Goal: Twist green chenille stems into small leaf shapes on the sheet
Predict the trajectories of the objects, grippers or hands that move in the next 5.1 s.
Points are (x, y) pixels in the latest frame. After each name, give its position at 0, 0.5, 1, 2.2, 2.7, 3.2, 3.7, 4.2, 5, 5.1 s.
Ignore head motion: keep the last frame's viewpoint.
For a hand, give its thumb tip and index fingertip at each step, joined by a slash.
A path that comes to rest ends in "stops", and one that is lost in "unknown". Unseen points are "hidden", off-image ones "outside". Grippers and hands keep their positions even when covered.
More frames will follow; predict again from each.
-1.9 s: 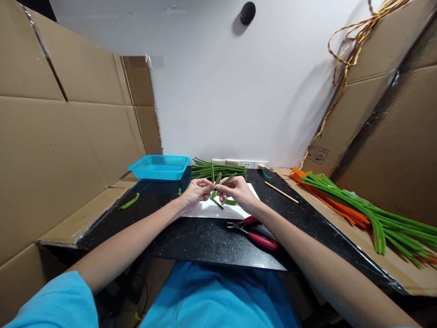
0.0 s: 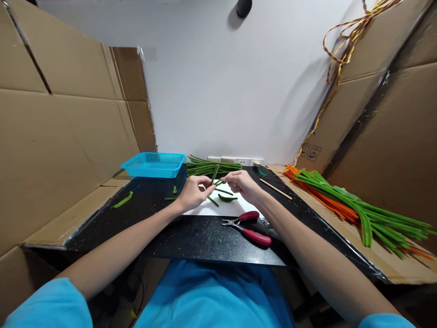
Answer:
left hand: (220, 188)/(215, 191) (220, 186)/(214, 192) (215, 178)/(212, 186) (224, 197)/(218, 206) (224, 191)/(218, 200) (225, 189)/(220, 193) (220, 180)/(213, 180) (220, 181)/(215, 183) (216, 179)/(211, 183) (215, 179)/(210, 183)
right hand: (221, 180)/(227, 183) (219, 177)/(222, 181) (223, 171)/(223, 172) (209, 183)/(219, 193) (214, 177)/(223, 182) (215, 176)/(218, 183) (220, 174)/(220, 175) (218, 179)/(217, 174) (214, 183)/(215, 180) (213, 184)/(215, 182)

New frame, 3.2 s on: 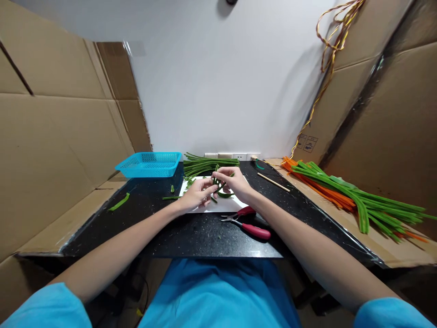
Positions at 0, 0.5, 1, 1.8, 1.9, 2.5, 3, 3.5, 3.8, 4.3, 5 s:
green chenille stem leaf piece: (218, 182) (212, 177) (211, 177) (208, 179) (207, 180) (208, 182) (214, 183) (213, 180) (212, 180) (220, 188) (211, 174)
left hand: (222, 185)/(218, 189) (216, 177)/(210, 176) (217, 178)/(212, 180) (213, 176)/(208, 180) (212, 176)/(208, 180) (217, 182)/(212, 185) (219, 183)/(215, 190) (218, 182)/(215, 190) (218, 181)/(214, 188) (223, 190)/(218, 198) (212, 173)/(209, 184)
right hand: (212, 172)/(215, 179) (216, 170)/(216, 171) (215, 176)/(214, 171) (211, 180)/(212, 177) (210, 181)/(212, 178) (209, 178)/(210, 175) (218, 166)/(220, 173) (213, 171)/(218, 179) (215, 168)/(218, 178) (216, 169)/(212, 176) (214, 172)/(214, 172)

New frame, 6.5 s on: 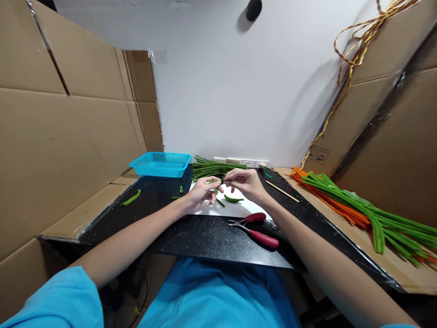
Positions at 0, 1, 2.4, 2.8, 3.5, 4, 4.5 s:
left hand: (224, 181)/(221, 183) (226, 184)/(224, 185) (223, 180)/(221, 183) (224, 180)/(221, 185) (222, 177)/(219, 183) (222, 180)/(218, 188) (223, 185)/(218, 194)
right hand: (225, 184)/(226, 182) (225, 180)/(230, 179) (226, 181)/(223, 180) (224, 183)/(220, 179) (223, 184)/(219, 185) stops

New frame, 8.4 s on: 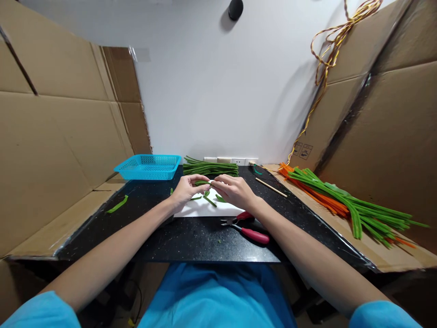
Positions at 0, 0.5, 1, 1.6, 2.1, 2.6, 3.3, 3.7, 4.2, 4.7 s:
left hand: (213, 188)/(210, 181) (212, 185)/(207, 182) (212, 191)/(212, 184) (212, 186)/(211, 190) (211, 183)/(209, 190) (210, 192)/(212, 194) (210, 186)/(210, 191) stops

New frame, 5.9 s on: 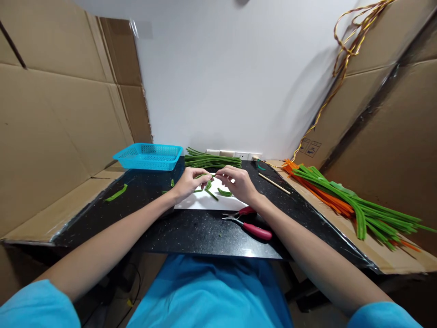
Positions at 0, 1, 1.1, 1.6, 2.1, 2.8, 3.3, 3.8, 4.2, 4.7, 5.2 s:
left hand: (214, 176)/(212, 182) (213, 177)/(213, 180) (216, 177)/(214, 184) (215, 179)/(214, 183) (211, 182)/(212, 185) (218, 179)/(216, 183) (215, 182)/(214, 185) (212, 171)/(208, 177) (215, 173)/(213, 177) (214, 174)/(213, 172) (213, 172)/(210, 171)
right hand: (215, 177)/(214, 180) (213, 174)/(217, 179) (214, 174)/(217, 178) (218, 175)/(217, 179) (210, 176)/(214, 183) (216, 177)/(216, 181) (211, 178)/(217, 188) (216, 176)/(219, 183) (213, 178)/(214, 179) (214, 179)/(212, 180) (213, 179)/(211, 174)

